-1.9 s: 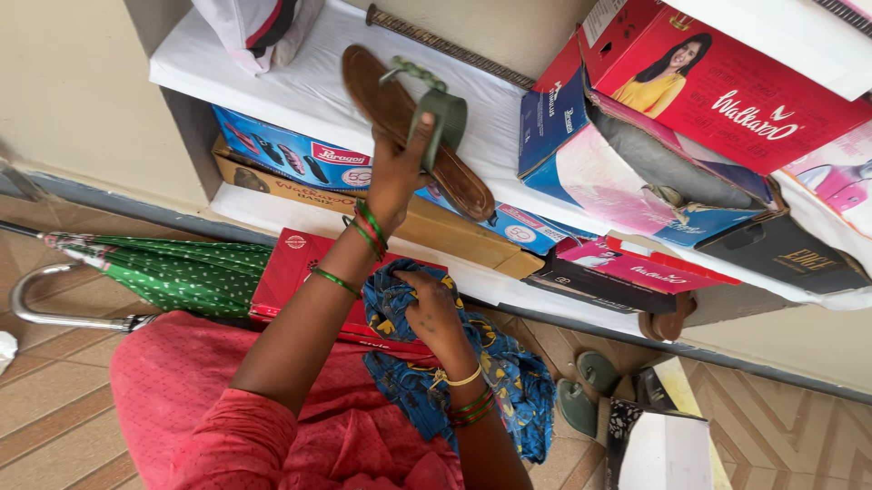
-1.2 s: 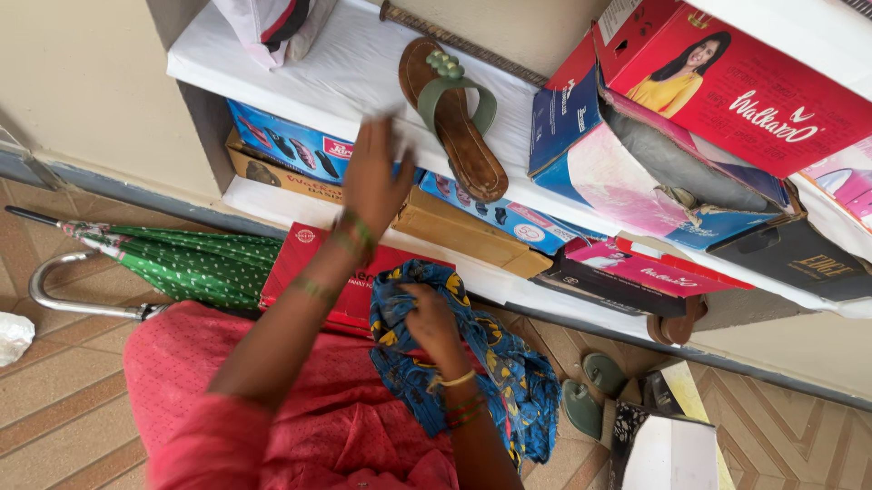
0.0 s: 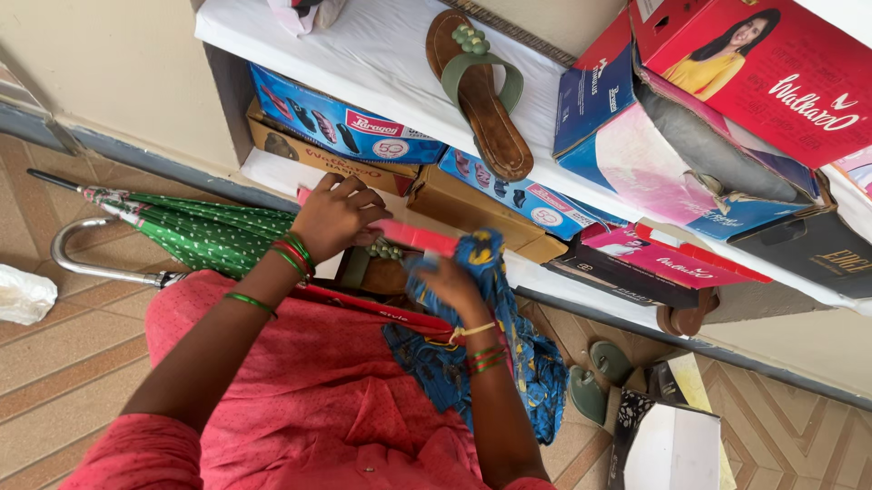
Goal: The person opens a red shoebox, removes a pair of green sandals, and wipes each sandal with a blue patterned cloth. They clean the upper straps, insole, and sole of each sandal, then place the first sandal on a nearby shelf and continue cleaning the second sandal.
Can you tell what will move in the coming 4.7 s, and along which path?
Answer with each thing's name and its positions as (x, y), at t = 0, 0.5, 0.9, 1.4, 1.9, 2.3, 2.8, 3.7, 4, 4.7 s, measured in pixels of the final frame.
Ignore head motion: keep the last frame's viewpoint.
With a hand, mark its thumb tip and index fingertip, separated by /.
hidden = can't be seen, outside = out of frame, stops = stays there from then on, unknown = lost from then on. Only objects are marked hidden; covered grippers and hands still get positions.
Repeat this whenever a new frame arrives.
brown sandal with green beaded strap: (377, 268) (377, 268) (373, 267) (379, 252) (375, 264) (364, 258) (382, 283) (348, 149) (366, 157) (388, 166)
blue patterned cloth: (496, 327) (505, 311) (505, 302) (509, 298) (509, 305) (507, 298) (510, 309) (520, 316) (601, 350) (489, 360)
red shoebox with hinged lid: (377, 269) (385, 250) (384, 251) (392, 236) (391, 252) (377, 241) (379, 252) stops
left hand: (376, 233)/(386, 212) (373, 229)/(399, 203) (372, 234)/(397, 212) (360, 265)/(376, 218) (316, 277)/(335, 236) (276, 225)/(257, 197) (407, 277)/(375, 203) (338, 157)/(364, 144) (350, 154)/(393, 157) (349, 162)/(404, 160)
right hand: (414, 272)/(425, 262) (392, 261)/(398, 246) (390, 280)/(397, 255) (422, 255)/(426, 238) (416, 260)/(421, 249) (422, 261)/(431, 251) (450, 239)/(458, 226) (545, 270)/(549, 248) outside/(864, 350) (385, 240)/(413, 188)

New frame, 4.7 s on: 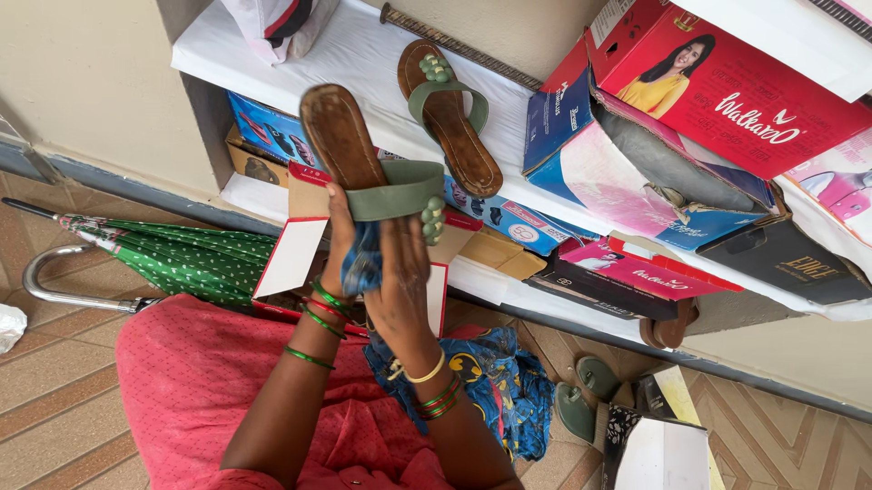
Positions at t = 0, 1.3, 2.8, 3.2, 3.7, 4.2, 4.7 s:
brown sandal with green beaded strap: (365, 188) (327, 177) (346, 189) (346, 185) (352, 178) (368, 213) (379, 215)
blue patterned cloth: (470, 374) (423, 349) (410, 330) (420, 331) (405, 331) (423, 311) (434, 331)
left hand: (328, 185)/(383, 181) (272, 178)/(326, 147) (300, 192)/(357, 168) (304, 187)/(370, 178) (370, 217)/(382, 192) (334, 203)/(389, 194) (335, 205)/(383, 194)
right hand: (365, 259)/(391, 207) (417, 273)/(408, 223) (401, 274)/(417, 230) (423, 281)/(434, 251) (362, 251)/(380, 193) (482, 217)/(479, 203) (497, 218)/(465, 194)

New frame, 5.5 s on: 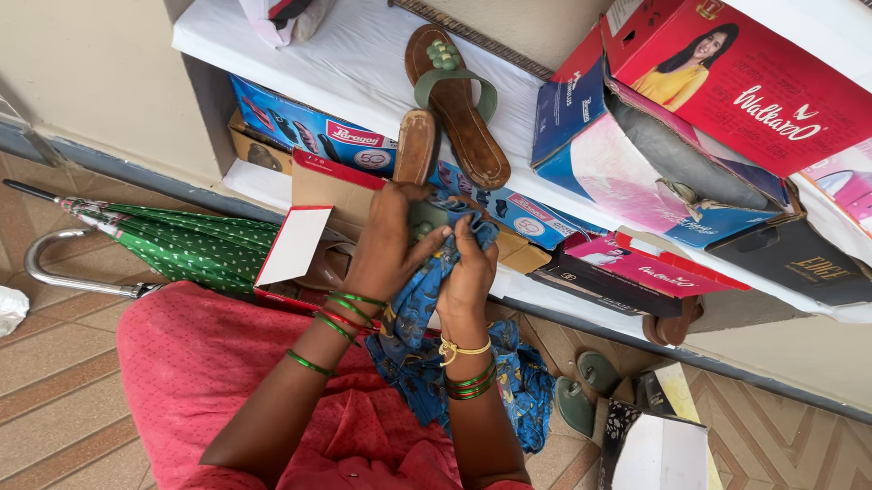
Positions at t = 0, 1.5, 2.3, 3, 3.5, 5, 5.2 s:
brown sandal with green beaded strap: (413, 191) (413, 200) (400, 199) (408, 215) (403, 227) (382, 245) (382, 258)
blue patterned cloth: (420, 320) (425, 323) (435, 321) (429, 343) (434, 324) (413, 340) (415, 326)
left hand: (447, 231)/(424, 193) (333, 177)/(364, 225) (303, 163)/(318, 210) (389, 187)/(384, 192) (388, 208)/(388, 198) (379, 201)/(387, 198) (401, 220)/(398, 207)
right hand: (466, 218)/(460, 206) (443, 231)/(466, 198) (484, 217)/(497, 192) (432, 236)/(444, 212) (476, 216)/(491, 191) (391, 240)/(399, 212) (395, 217)/(396, 193)

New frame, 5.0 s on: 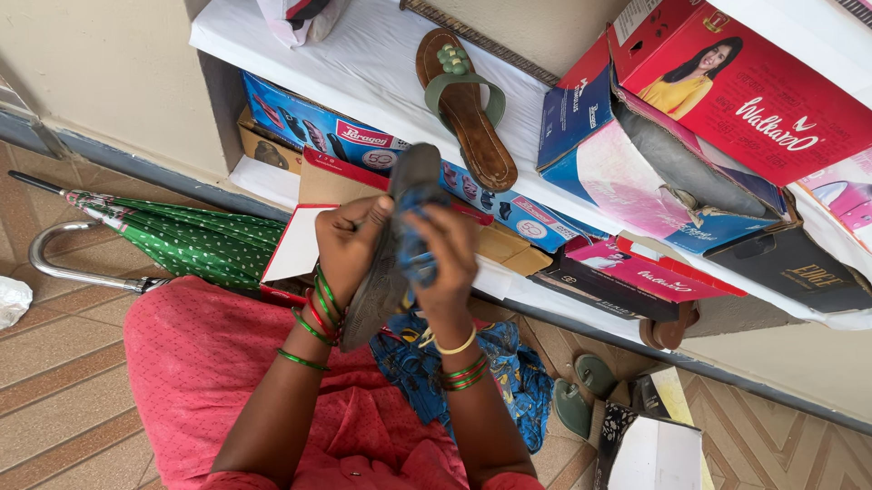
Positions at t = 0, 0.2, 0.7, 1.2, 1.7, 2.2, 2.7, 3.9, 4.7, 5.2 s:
brown sandal with green beaded strap: (390, 246) (390, 259) (404, 244) (409, 229) (399, 233) (395, 221) (387, 222) (379, 205) (416, 171) (402, 164)
blue patterned cloth: (420, 340) (423, 327) (421, 326) (424, 321) (430, 309) (414, 357) (415, 365) (421, 344) (421, 328) (412, 341)
left hand: (388, 203)/(395, 201) (410, 221)/(406, 209) (407, 220)/(403, 209) (416, 227)/(407, 212) (360, 185)/(390, 197) (360, 180)/(382, 216) (344, 176)/(379, 193) (327, 154)/(369, 153) (383, 206)/(399, 187) (344, 196)/(385, 180)
right hand: (399, 241)/(408, 214) (403, 219)/(405, 195) (423, 216)/(424, 193) (457, 193)/(453, 157) (465, 214)/(474, 187) (388, 262)/(387, 228) (382, 282)/(381, 249) (420, 248)/(430, 223) (450, 238)/(451, 201) (414, 253)/(415, 225)

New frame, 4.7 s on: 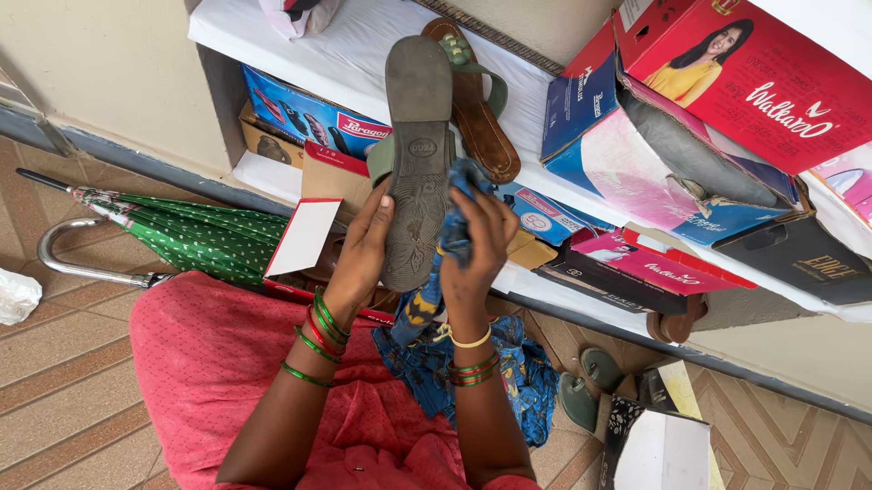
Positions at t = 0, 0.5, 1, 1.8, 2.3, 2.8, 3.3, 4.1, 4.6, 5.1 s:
brown sandal with green beaded strap: (417, 162) (402, 154) (392, 147) (385, 146) (397, 147) (399, 149) (389, 147) (380, 152) stops
blue patterned cloth: (422, 320) (413, 333) (411, 333) (404, 346) (396, 348) (393, 348) (392, 345) (416, 329) (401, 343) (404, 359)
left hand: (383, 198)/(399, 178) (343, 187)/(385, 171) (347, 186)/(378, 169) (337, 190)/(374, 173) (326, 195)/(384, 177) (325, 194)/(388, 177) (334, 187)/(382, 171) (359, 183)/(379, 171) (371, 185)/(397, 189) (356, 189)/(397, 183)
right hand: (451, 230)/(452, 192) (415, 245)/(416, 217) (421, 245)/(418, 215) (394, 262)/(391, 235) (374, 257)/(379, 224) (378, 266)/(376, 233) (373, 265)/(369, 228) (442, 237)/(434, 183) (401, 270)/(415, 228) (365, 269)/(374, 224)

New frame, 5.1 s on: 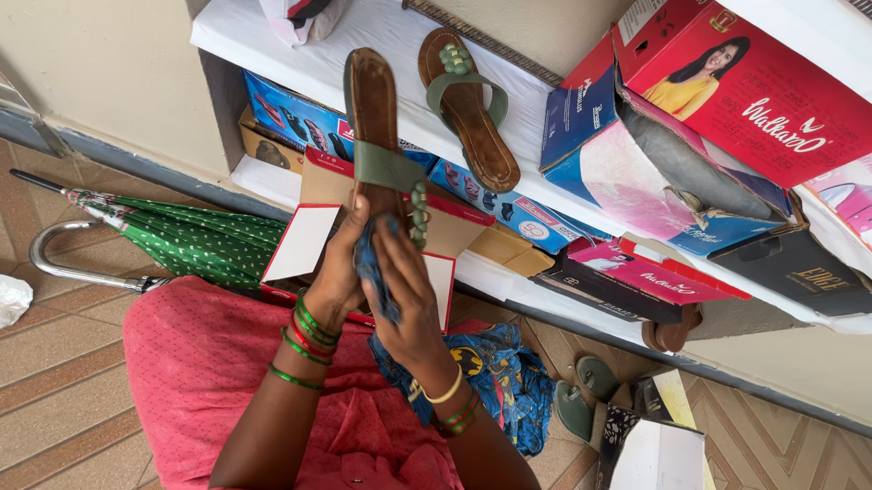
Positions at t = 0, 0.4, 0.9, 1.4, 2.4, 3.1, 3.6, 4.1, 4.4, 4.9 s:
brown sandal with green beaded strap: (380, 166) (384, 161) (383, 151) (387, 166) (408, 174) (404, 161) (385, 166) (402, 183) (400, 182) (413, 190)
blue patterned cloth: (402, 367) (460, 370) (409, 352) (422, 338) (416, 350) (396, 347) (406, 335) (410, 343) (409, 345) (417, 332)
left hand: (356, 197)/(396, 191) (343, 192)/(390, 183) (350, 183)/(396, 162) (354, 200)/(393, 182) (366, 195)/(415, 189) (358, 199)/(404, 182) (378, 216)/(398, 203) (393, 246)/(411, 231) (392, 250)/(414, 228) (393, 256)/(415, 235)
right hand: (364, 277)/(373, 233) (373, 302)/(367, 255) (420, 279)/(414, 242) (448, 223)/(450, 210) (416, 244)/(422, 227) (391, 238)/(396, 204) (432, 259)/(433, 232) (418, 237)/(425, 187) (419, 245)/(423, 190) (436, 207)/(447, 186)

